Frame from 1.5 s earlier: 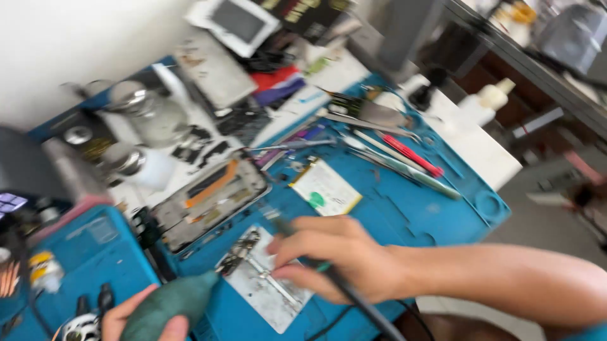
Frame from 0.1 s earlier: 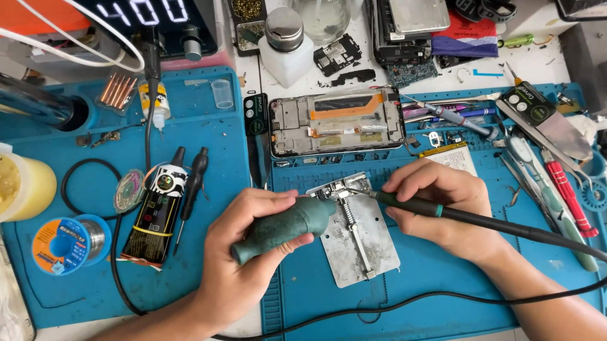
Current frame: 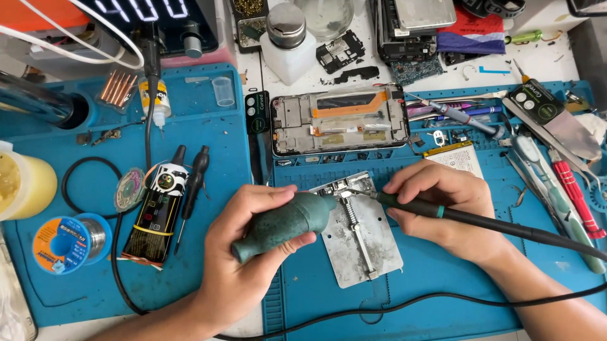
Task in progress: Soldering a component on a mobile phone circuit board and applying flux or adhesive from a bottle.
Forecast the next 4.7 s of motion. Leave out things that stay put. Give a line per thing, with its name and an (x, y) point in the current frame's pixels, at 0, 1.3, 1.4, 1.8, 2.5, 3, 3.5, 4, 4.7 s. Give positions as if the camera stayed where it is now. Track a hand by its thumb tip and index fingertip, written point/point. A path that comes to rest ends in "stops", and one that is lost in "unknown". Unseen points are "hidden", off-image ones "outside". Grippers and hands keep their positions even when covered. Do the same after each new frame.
black soldering iron with teal ring: (474, 220) (470, 219) (469, 221) (462, 232) (470, 190) (464, 200) (463, 204) (476, 186) (465, 212)
left hand: (308, 239)/(292, 199) (311, 239)/(283, 183) (312, 240)/(284, 183) (314, 239)/(287, 186) (310, 238)/(285, 184) (310, 237)/(284, 183) (308, 239)/(283, 182) (313, 241)/(286, 187) (309, 235)/(289, 197)
right hand: (391, 213)/(404, 205) (386, 209)/(401, 204) (385, 209)/(399, 207) (379, 213)/(393, 214) (379, 197)/(397, 192) (377, 202)/(398, 198) (373, 204)/(401, 201) (388, 195)/(407, 187) (377, 206)/(398, 207)

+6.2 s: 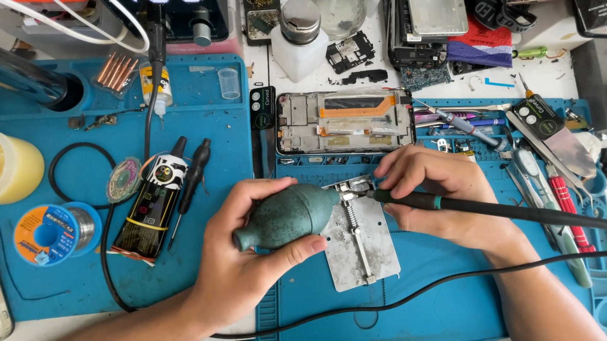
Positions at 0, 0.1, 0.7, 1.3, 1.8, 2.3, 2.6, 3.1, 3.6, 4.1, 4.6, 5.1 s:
black soldering iron with teal ring: (476, 207) (478, 200) (472, 212) (477, 206) (472, 214) (470, 217) (468, 218) (467, 215) (470, 221) (480, 199) (470, 213) (469, 224)
left hand: (318, 242)/(292, 190) (318, 242)/(291, 188) (321, 243)/(292, 186) (321, 243)/(292, 186) (315, 242)/(294, 204) (317, 245)/(290, 196) (320, 249)/(292, 194) (316, 245)/(291, 190) (312, 234)/(289, 214) (312, 241)/(282, 201) (307, 230)/(286, 219) (313, 240)/(283, 200)

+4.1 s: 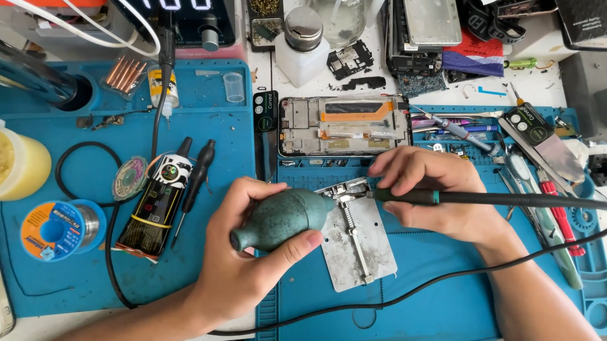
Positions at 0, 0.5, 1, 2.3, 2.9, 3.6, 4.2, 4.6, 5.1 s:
black soldering iron with teal ring: (474, 198) (465, 212) (464, 222) (463, 218) (463, 218) (462, 208) (458, 210) (457, 210) (463, 210)
left hand: (314, 237)/(286, 199) (309, 227)/(289, 216) (315, 236)/(286, 198) (320, 242)/(286, 202) (321, 242)/(289, 199) (321, 241)/(288, 198) (317, 234)/(283, 193) (316, 237)/(283, 193) (309, 230)/(283, 200)
right hand: (385, 206)/(402, 200) (378, 211)/(396, 207) (376, 210)/(397, 212) (374, 212)/(397, 209) (373, 214)/(395, 208) (373, 210)/(394, 205) (368, 212)/(387, 208) (368, 214)/(383, 210) (373, 210)/(390, 206)

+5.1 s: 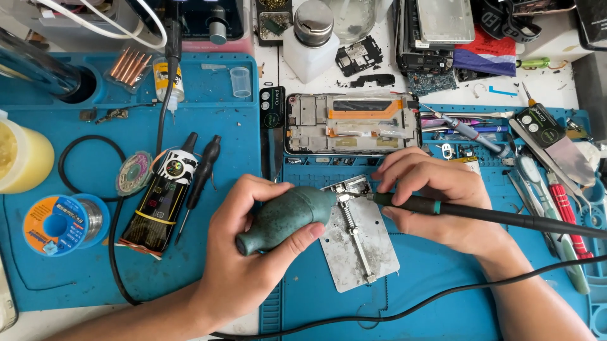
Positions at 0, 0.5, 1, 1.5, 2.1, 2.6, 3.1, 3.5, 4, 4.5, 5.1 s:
black soldering iron with teal ring: (475, 213) (468, 218) (466, 210) (466, 209) (466, 221) (460, 234) (459, 239) (459, 238) (459, 239) (457, 242) (464, 233)
left hand: (317, 230)/(290, 199) (309, 224)/(278, 200) (316, 229)/(279, 192) stops
right hand: (381, 211)/(399, 207) (374, 213)/(393, 212) (371, 211)/(389, 205) (377, 210)/(394, 207) (380, 212)/(394, 214) (377, 218)/(385, 221) (375, 219)/(387, 223) (375, 216)/(387, 223) (375, 217)/(387, 223) (371, 219)/(383, 222) (377, 216)/(390, 218)

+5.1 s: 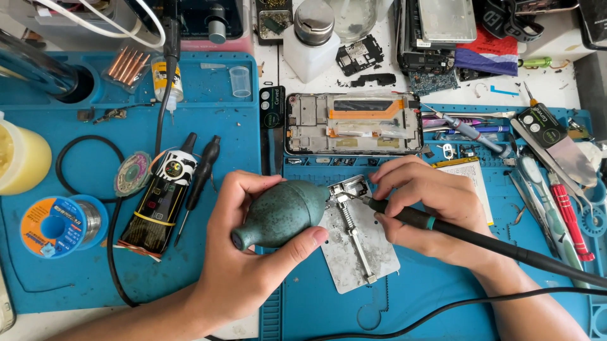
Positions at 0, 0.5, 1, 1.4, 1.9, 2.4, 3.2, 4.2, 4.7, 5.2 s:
green rubber air blower bulb: (283, 214) (283, 214) (283, 217) (283, 219) (283, 211) (290, 203) stops
black soldering iron with teal ring: (467, 235) (467, 234) (467, 235) (462, 232) (459, 238) (459, 219) (460, 216) (460, 223) (461, 220) (461, 216)
left hand: (319, 236)/(282, 193) (320, 235)/(281, 193) (318, 238)/(282, 194) (318, 238)/(282, 194) (318, 233)/(283, 190) (313, 232)/(289, 175) stops

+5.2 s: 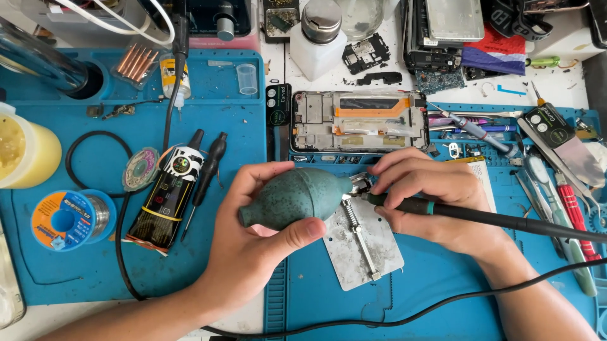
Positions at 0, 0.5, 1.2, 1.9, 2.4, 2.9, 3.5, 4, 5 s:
green rubber air blower bulb: (296, 199) (295, 201) (305, 236) (300, 223) (293, 211) (294, 209) (293, 210) (297, 215) (295, 215)
black soldering iron with teal ring: (469, 214) (477, 207) (493, 214) (486, 204) (478, 228) (465, 240) (470, 237) (472, 234) (471, 229)
left hand: (318, 225)/(294, 171) (318, 228)/(291, 172) (326, 253)/(311, 206) (316, 235)/(307, 201) (326, 238)/(292, 178) (327, 236)/(295, 178) (329, 238)/(294, 178) (332, 243)/(301, 183) (331, 243)/(297, 184)
right hand: (376, 215)/(391, 213) (378, 212)/(396, 207) (392, 210)/(412, 204) (394, 201)/(406, 190) (388, 212)/(402, 206) (378, 210)/(395, 209) (382, 209)/(396, 207) stops

